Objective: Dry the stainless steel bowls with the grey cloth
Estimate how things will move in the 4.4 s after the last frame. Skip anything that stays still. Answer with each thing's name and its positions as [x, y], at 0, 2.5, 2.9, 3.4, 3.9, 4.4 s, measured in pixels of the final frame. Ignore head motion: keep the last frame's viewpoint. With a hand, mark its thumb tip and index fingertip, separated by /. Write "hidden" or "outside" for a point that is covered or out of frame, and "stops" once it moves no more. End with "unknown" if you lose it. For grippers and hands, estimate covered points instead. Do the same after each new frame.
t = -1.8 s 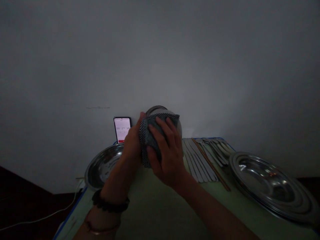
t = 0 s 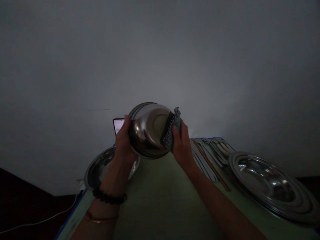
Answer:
grey cloth: [172, 129] [187, 133] [180, 122] [188, 115] [182, 119] [185, 124]
stainless steel bowl: [151, 131] [160, 123] [158, 122] [149, 122] [156, 136] [159, 135]
left hand: [130, 113]/[143, 120] [137, 119]/[143, 118] [130, 110]/[149, 117] [132, 124]/[137, 109] [140, 131]/[142, 114] [150, 130]/[147, 110]
right hand: [174, 129]/[176, 117] [188, 119]/[179, 123] [183, 124]/[177, 124] [193, 115]/[183, 115] [175, 125]/[175, 122] [179, 124]/[178, 127]

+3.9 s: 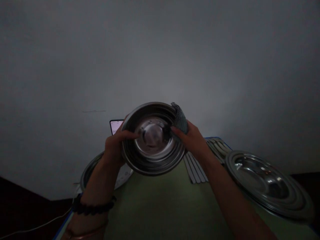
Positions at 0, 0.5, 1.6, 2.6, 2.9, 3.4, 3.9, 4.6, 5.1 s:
grey cloth: [179, 120] [183, 125] [186, 123] [174, 121] [179, 122] [177, 133] [175, 121] [180, 130] [182, 115]
stainless steel bowl: [154, 138] [156, 136] [162, 136] [160, 148] [155, 140] [155, 123] [156, 147] [159, 123] [155, 140]
left hand: [136, 133]/[138, 116] [147, 132]/[144, 112] [151, 125]/[149, 118] [160, 134]/[165, 125] [147, 125]/[149, 117] [143, 124]/[142, 118] [153, 130]/[157, 121] [148, 124]/[146, 111] [148, 126]/[153, 117]
right hand: [172, 126]/[172, 123] [176, 125]/[175, 128] [181, 123]/[181, 129] [175, 130]/[174, 129] [174, 125]/[175, 131] [169, 132]/[170, 136] [173, 129]/[174, 131] [174, 128]/[173, 132] [177, 124]/[179, 130]

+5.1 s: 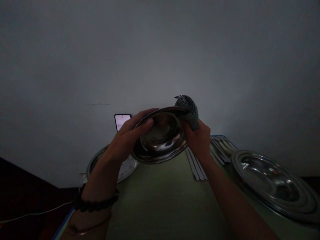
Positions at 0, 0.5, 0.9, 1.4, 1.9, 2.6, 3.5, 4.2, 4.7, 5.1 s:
grey cloth: [188, 110] [183, 126] [183, 113] [172, 133] [177, 138] hidden hidden hidden [170, 147] [170, 147]
stainless steel bowl: [160, 135] [163, 112] [163, 139] [152, 113] [169, 124] [194, 141] [197, 156] [199, 169] [211, 182] [247, 196]
stack of nested steel bowls: [274, 184] [274, 184] [274, 184] [274, 184] [274, 184] [274, 184] [285, 178] [205, 142] [213, 157] [247, 166]
left hand: [154, 119]/[158, 110] [151, 115]/[150, 104] [160, 127]/[163, 117] [130, 108]/[133, 107] unknown
right hand: [182, 119]/[184, 125] [177, 123]/[176, 130] [181, 123]/[183, 125] [166, 129]/[168, 144] [172, 138]/[178, 149] [253, 161]/[248, 146] [284, 157]/[286, 158] [216, 127]/[213, 123] [216, 139]/[219, 141] [253, 151]/[253, 150]

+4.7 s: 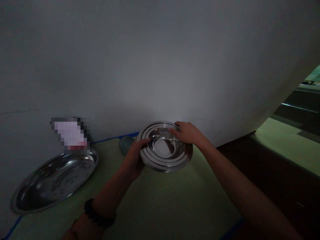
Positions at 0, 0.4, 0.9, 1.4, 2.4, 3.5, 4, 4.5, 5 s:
grey cloth: [126, 145] [126, 145] [126, 145] [126, 145] [127, 160] [129, 159] [134, 158] [138, 159] [135, 161]
stainless steel bowl: [165, 167] [194, 167] hidden hidden hidden hidden hidden hidden hidden
stainless steel bowl: [57, 180] [57, 180] [57, 180] [57, 180] [79, 168] hidden [94, 145] [86, 145] [85, 148]
stack of nested steel bowls: [166, 145] [194, 145] [208, 148] [200, 154] stops
left hand: [150, 138]/[152, 140] [180, 139]/[175, 136] [195, 150]/[192, 142] [103, 159]/[101, 163] [64, 188]/[77, 186] unknown
right hand: [168, 129]/[173, 130] [196, 132]/[198, 131] [205, 136]/[208, 134] [136, 149]/[136, 138] [123, 168]/[123, 159] [128, 170]/[127, 149] [133, 154]/[139, 145] [134, 153]/[138, 144] [133, 155]/[130, 152]

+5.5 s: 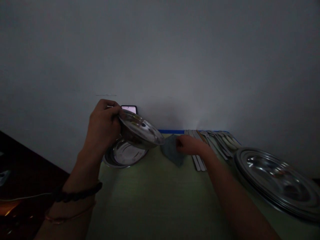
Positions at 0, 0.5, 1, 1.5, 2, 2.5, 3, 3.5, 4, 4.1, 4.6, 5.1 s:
grey cloth: [173, 149] [172, 147] [180, 144] [177, 148] [191, 130] [189, 116] [200, 117] [195, 131] [191, 125] [192, 127] [184, 136] [188, 131]
stainless steel bowl: [138, 129] [138, 127] [138, 128] [139, 129] [147, 130] [170, 128] [182, 129] [176, 141] [171, 135] [171, 135] [165, 154] [169, 141]
left hand: [119, 115]/[124, 119] [116, 116]/[123, 119] [117, 116]/[122, 119] [118, 117]/[123, 120] [123, 117]/[128, 123] [145, 105]/[149, 117] [163, 95]/[174, 95] [171, 119]/[178, 111] [164, 113]/[171, 104] [165, 113]/[171, 104] [161, 127]/[171, 119] [168, 122]/[177, 109]
right hand: [179, 151]/[176, 151] [178, 157]/[175, 156] [186, 129]/[183, 132] [184, 140]/[185, 135] [197, 125]/[195, 124] [192, 112]/[190, 119] [193, 117]/[198, 114] [188, 130]/[184, 125] [185, 123]/[184, 117] [187, 126]/[184, 118] [175, 132]/[178, 127] [180, 128]/[184, 127]

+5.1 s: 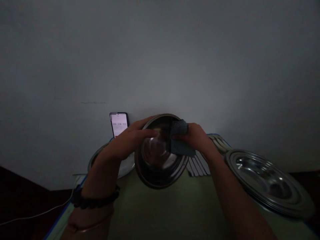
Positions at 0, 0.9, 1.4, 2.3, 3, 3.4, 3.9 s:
grey cloth: [181, 138] [180, 125] [171, 126] [168, 123] [174, 131] [178, 125] [178, 122]
stainless steel bowl: [162, 151] [162, 125] [160, 153] [157, 135] [155, 120] [160, 137] [156, 130]
left hand: [160, 134]/[168, 120] [155, 123]/[150, 107] [157, 135]/[156, 138] [145, 123]/[148, 124] [141, 114]/[142, 112] [153, 123]/[149, 106] [146, 116]/[148, 113]
right hand: [173, 136]/[177, 135] [176, 126]/[177, 125] [169, 128]/[172, 127] [173, 123]/[171, 111] [170, 124]/[171, 131] [179, 127]/[176, 126] [174, 120]/[174, 124]

